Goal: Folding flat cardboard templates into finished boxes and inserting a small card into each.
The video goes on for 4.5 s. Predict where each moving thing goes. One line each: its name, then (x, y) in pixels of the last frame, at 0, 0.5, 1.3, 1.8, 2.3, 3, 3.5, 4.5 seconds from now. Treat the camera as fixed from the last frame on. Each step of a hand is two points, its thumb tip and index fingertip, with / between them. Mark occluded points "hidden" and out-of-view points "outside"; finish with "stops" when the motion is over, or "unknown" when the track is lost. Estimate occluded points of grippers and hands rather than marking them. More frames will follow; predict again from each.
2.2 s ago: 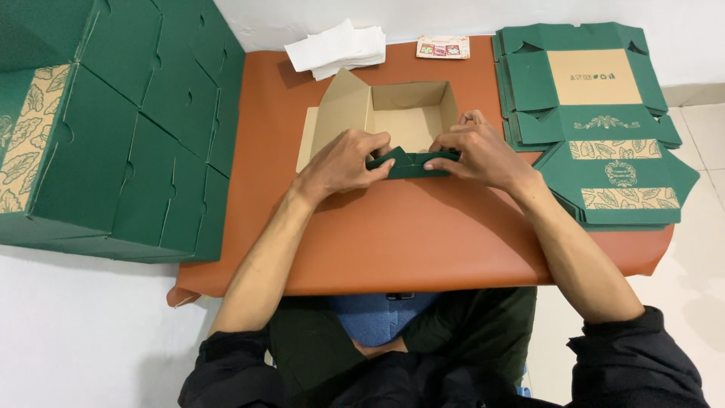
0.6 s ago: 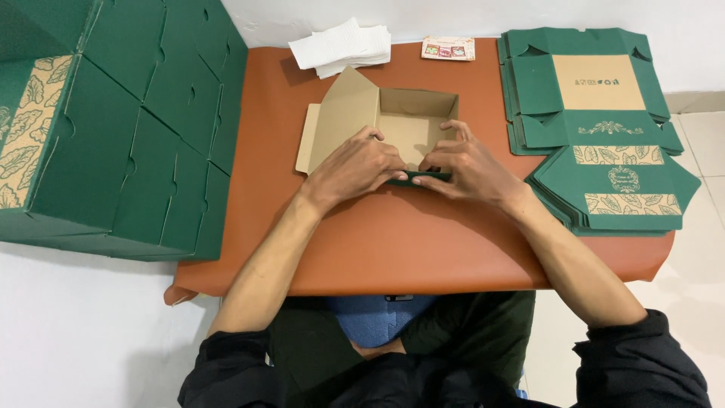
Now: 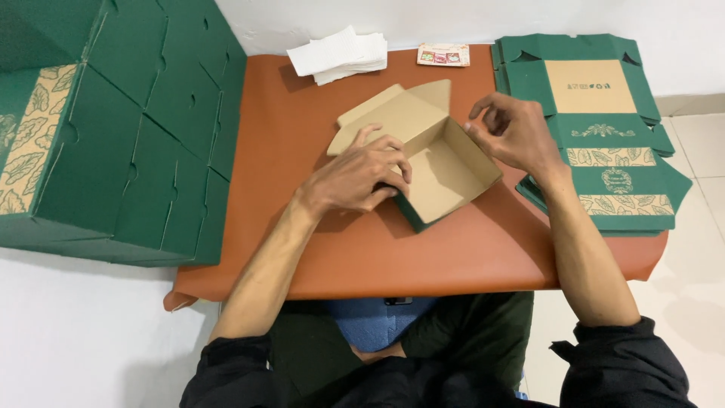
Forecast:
small printed card: (443, 56) (443, 56) (435, 57) (436, 57) (426, 101) (408, 181) stops
white paper napkin: (325, 51) (325, 51) (325, 51) (325, 51) (325, 51) (320, 53) (316, 32) (426, 149)
left hand: (397, 194)/(402, 196) (368, 147)/(383, 157) (340, 132)/(368, 129) (343, 134)/(370, 129) (349, 129)/(370, 123) (336, 131)/(334, 106) (361, 150)/(338, 117) (368, 116)/(362, 108)
right hand: (468, 131)/(472, 118) (465, 131)/(470, 129) (445, 63)/(441, 55) (451, 55)/(444, 62) (429, 137)/(428, 135) (336, 75)/(302, 59) (334, 19)/(325, 23) (465, 123)/(459, 84)

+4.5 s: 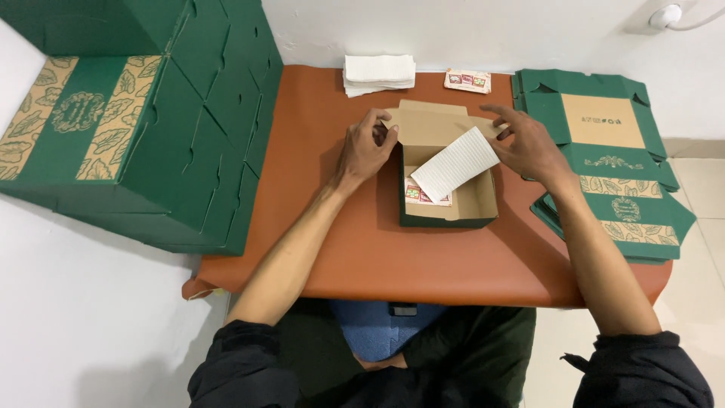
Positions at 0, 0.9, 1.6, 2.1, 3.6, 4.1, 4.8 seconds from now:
green cardboard box: (446, 172) (449, 146) (449, 159) (447, 158) (440, 155) stops
left hand: (394, 129)/(389, 120) (394, 116)/(387, 97) (401, 130)/(422, 105) (422, 141)/(418, 117) (425, 172)/(434, 135) (423, 194)/(431, 137) (422, 195)/(437, 148)
right hand: (485, 142)/(482, 107) (516, 105)/(533, 91) (499, 130)/(494, 115) (494, 142)/(488, 128) (472, 180)/(459, 144) (464, 179)/(453, 148) (465, 189)/(451, 148)

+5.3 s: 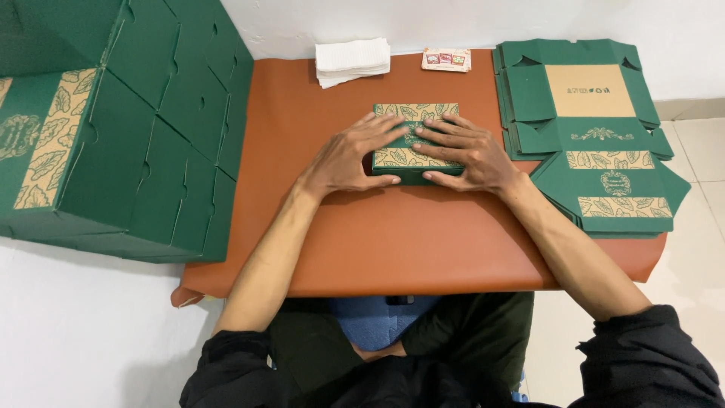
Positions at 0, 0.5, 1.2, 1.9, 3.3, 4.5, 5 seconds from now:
green cardboard box: (416, 143) (418, 142) (378, 116) outside hidden hidden hidden
green cardboard box template: (599, 134) (599, 134) (599, 134) (599, 134) (592, 133) (631, 51) (502, 84)
left hand: (401, 184)/(410, 130) (393, 193)/(402, 117) (389, 175)/(341, 100) (32, 114)/outside (379, 128)/(375, 120) (383, 130)/(376, 120) (356, 107)/(374, 92)
right hand: (423, 175)/(410, 150) (431, 176)/(418, 129) (451, 140)/(450, 93) (448, 125)/(449, 98) (534, 99)/(539, 104) (680, 22)/(678, 32) (626, 42)/(641, 47)

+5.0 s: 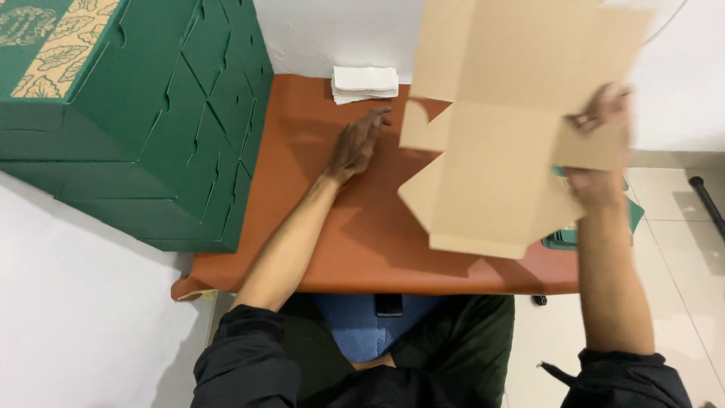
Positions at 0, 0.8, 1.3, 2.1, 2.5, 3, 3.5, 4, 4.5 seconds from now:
green cardboard box template: (510, 108) (421, 187) (422, 188) (424, 186) (423, 185) (420, 183) (422, 177) stops
left hand: (380, 119)/(391, 110) (382, 148)/(361, 141) (376, 147)/(351, 116) (373, 133)/(358, 116) (426, 195)/(424, 146) (424, 194)/(425, 147) (423, 195)/(425, 148) (368, 212)/(400, 157) (400, 226)/(413, 156)
right hand: (601, 88)/(613, 93) (474, 136)/(488, 167) (465, 140)/(487, 145) (428, 194)/(422, 153) (433, 181)/(423, 149) (475, 215)/(486, 224) (456, 235)/(437, 227) (454, 244)/(444, 236) (453, 245)/(440, 235)

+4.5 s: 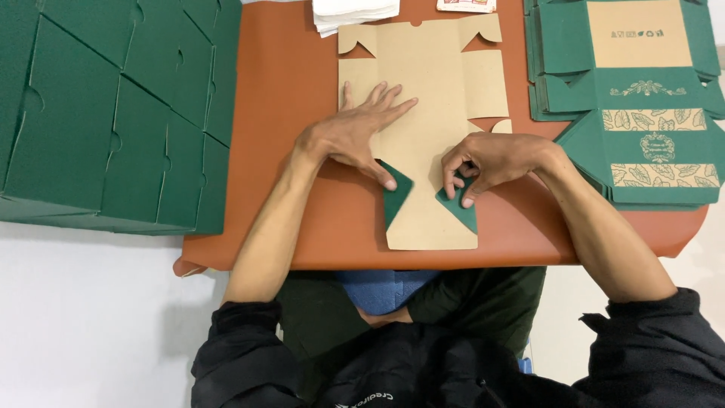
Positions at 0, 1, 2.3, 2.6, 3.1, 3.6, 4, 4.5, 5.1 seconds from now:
left hand: (398, 195)/(417, 99) (397, 215)/(435, 115) (429, 258)/(417, 222) (425, 234)/(418, 220) (417, 236)/(415, 209) (414, 239)/(414, 207) (441, 182)/(438, 170) (417, 148)/(418, 126) (418, 147)/(423, 116)
right hand: (465, 212)/(450, 199) (467, 213)/(448, 201) (480, 216)/(483, 202) (471, 231)/(481, 206) (461, 227)/(480, 207) (451, 230)/(477, 207) (487, 101)/(506, 104) (487, 91)/(496, 91) (469, 143)/(457, 134)

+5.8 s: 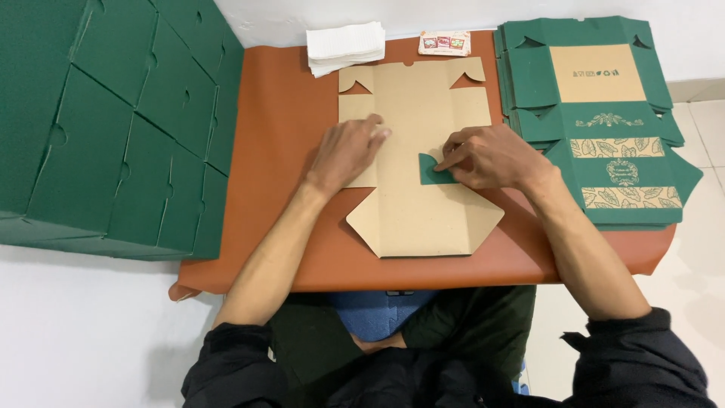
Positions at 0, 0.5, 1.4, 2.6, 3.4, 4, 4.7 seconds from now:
green cardboard box template: (418, 160) (418, 161) (419, 161) (420, 160) (424, 163) (427, 122) (429, 112)
left hand: (383, 137)/(382, 127) (385, 110)/(377, 120) (372, 165)/(370, 131) (376, 176)/(365, 174) (421, 260)/(417, 250) (375, 137)/(373, 103) (388, 120)/(361, 80)
right hand: (451, 174)/(444, 173) (425, 171)/(444, 170) (427, 172)/(413, 174) (457, 151)/(478, 154) (463, 186)/(451, 184) (482, 128)/(486, 114) (481, 90)/(508, 58)

